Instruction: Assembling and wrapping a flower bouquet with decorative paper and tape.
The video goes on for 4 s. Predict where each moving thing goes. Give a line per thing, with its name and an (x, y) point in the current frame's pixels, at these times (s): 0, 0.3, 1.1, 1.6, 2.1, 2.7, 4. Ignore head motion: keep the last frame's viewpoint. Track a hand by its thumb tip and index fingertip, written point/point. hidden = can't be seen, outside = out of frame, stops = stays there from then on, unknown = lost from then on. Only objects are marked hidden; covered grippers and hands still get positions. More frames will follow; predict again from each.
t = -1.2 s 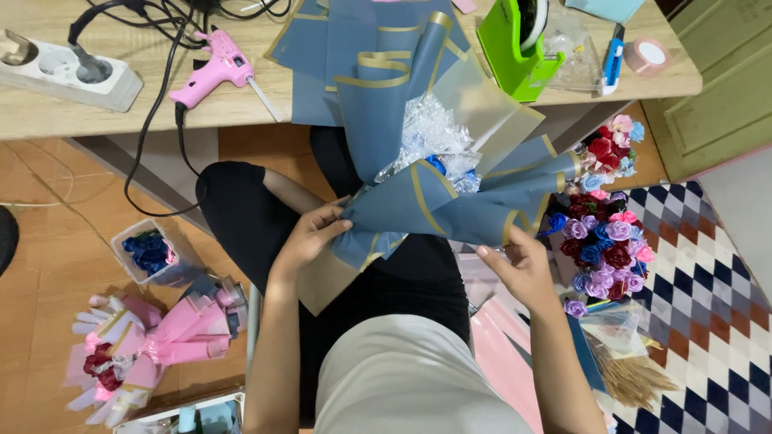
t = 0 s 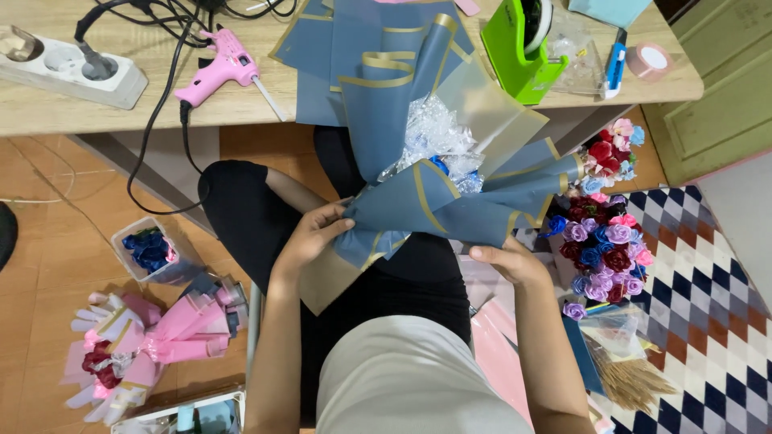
left hand: (357, 219)/(358, 221) (358, 220)/(359, 222) (360, 219)/(361, 221) (359, 220)/(361, 220) (356, 220)/(358, 222) (355, 219)/(357, 221) (386, 208)/(386, 216)
right hand: (471, 250)/(472, 203) (480, 252)/(478, 207) (517, 259)/(505, 230) (528, 255)/(521, 240) (480, 261)/(471, 258) (414, 231)/(415, 224) (420, 225)/(400, 227)

